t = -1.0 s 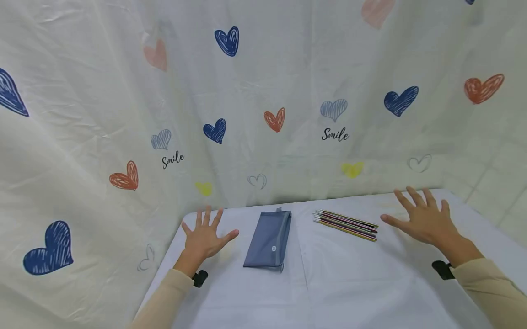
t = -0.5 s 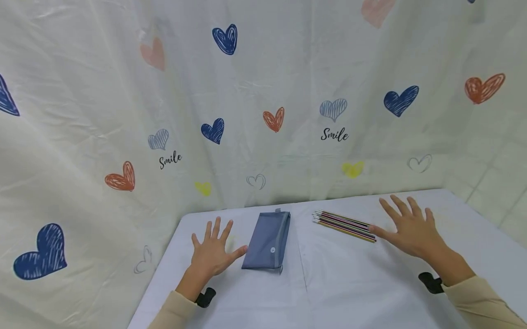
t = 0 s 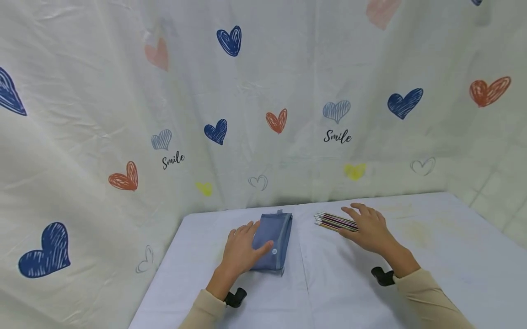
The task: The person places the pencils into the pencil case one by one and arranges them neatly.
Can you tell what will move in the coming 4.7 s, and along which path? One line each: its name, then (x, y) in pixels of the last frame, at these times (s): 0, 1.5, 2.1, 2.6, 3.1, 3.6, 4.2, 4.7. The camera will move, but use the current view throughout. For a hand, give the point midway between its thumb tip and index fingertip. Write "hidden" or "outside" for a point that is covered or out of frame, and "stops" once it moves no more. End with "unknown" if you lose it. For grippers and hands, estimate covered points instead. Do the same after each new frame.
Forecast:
yellow striped pencil: (345, 234) (345, 234) (343, 237) (342, 240) (339, 239) (327, 240) (310, 246) (302, 250)
left hand: (273, 233) (284, 246) stops
right hand: (348, 221) (346, 232) (347, 235) (347, 237) (340, 233) (332, 230) (315, 239) (306, 241)

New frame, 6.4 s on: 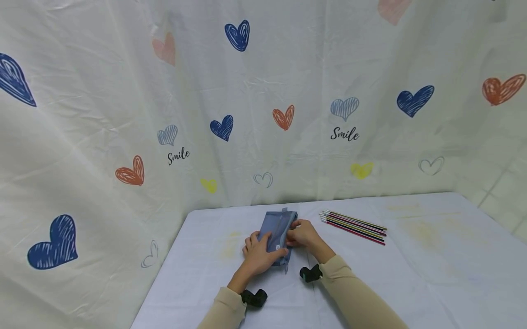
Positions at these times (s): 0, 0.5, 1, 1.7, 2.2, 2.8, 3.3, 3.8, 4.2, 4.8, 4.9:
red striped pencil: (354, 232) (354, 232) (354, 232) (354, 232) (354, 232) (353, 234) (353, 237) (353, 238) (350, 233) (346, 235) (344, 235)
right hand: (296, 231) (315, 233) (343, 231) (364, 227) (369, 229) (366, 236) (365, 240) (362, 240) (358, 238) (353, 237) (352, 236)

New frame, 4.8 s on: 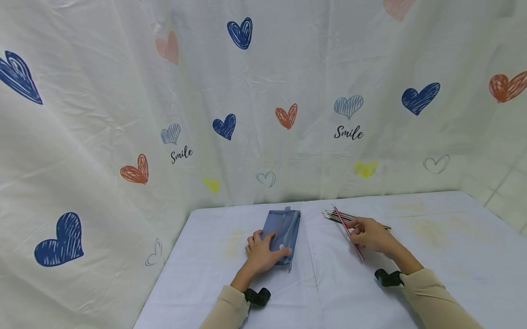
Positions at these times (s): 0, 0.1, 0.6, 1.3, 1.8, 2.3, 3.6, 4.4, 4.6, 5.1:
red striped pencil: (349, 234) (347, 234) (340, 236) (320, 244) (306, 244) (297, 240) (278, 234) stops
right hand: (356, 236) (355, 235) (348, 237) (328, 244) (312, 241) (304, 237) (296, 236) (327, 233) (340, 229) (356, 223)

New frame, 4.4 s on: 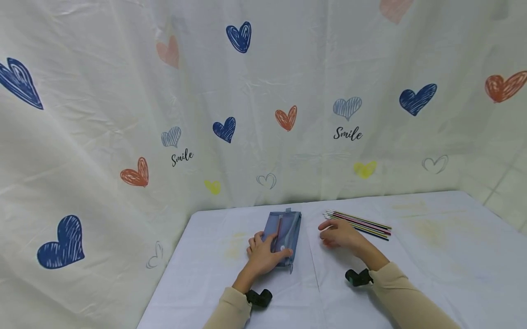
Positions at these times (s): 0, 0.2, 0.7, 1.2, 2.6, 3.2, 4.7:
dark blue striped pencil: (357, 229) (357, 229) (357, 229) (357, 229) (356, 233) (356, 235) (342, 233)
right hand: (328, 234) (341, 229) (356, 223) (366, 225) (369, 236) (366, 238) (350, 235)

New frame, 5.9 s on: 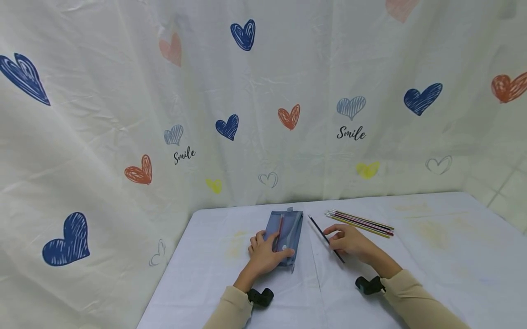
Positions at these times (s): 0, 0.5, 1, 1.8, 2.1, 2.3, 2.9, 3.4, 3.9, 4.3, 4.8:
dark blue striped pencil: (327, 239) (315, 243) (303, 239) (293, 238) (283, 236) hidden hidden hidden hidden hidden hidden
right hand: (334, 242) (322, 244) (309, 239) (304, 238) (301, 238) (301, 237) (324, 237) (343, 230) (354, 226) (357, 227) (359, 229)

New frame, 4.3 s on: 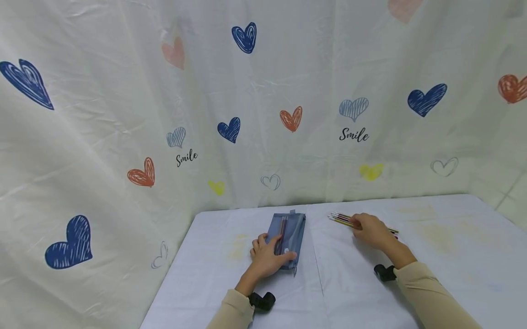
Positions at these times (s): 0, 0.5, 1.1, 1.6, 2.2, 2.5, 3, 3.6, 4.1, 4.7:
yellow striped pencil: (361, 230) (361, 234) (359, 240) (355, 238) (350, 235) (348, 234) (344, 236) (329, 243) (318, 250) (304, 247)
right hand: (360, 229) (361, 232) (361, 235) (356, 229) (354, 227) (353, 227) (350, 229) (334, 237) (324, 243) (309, 238)

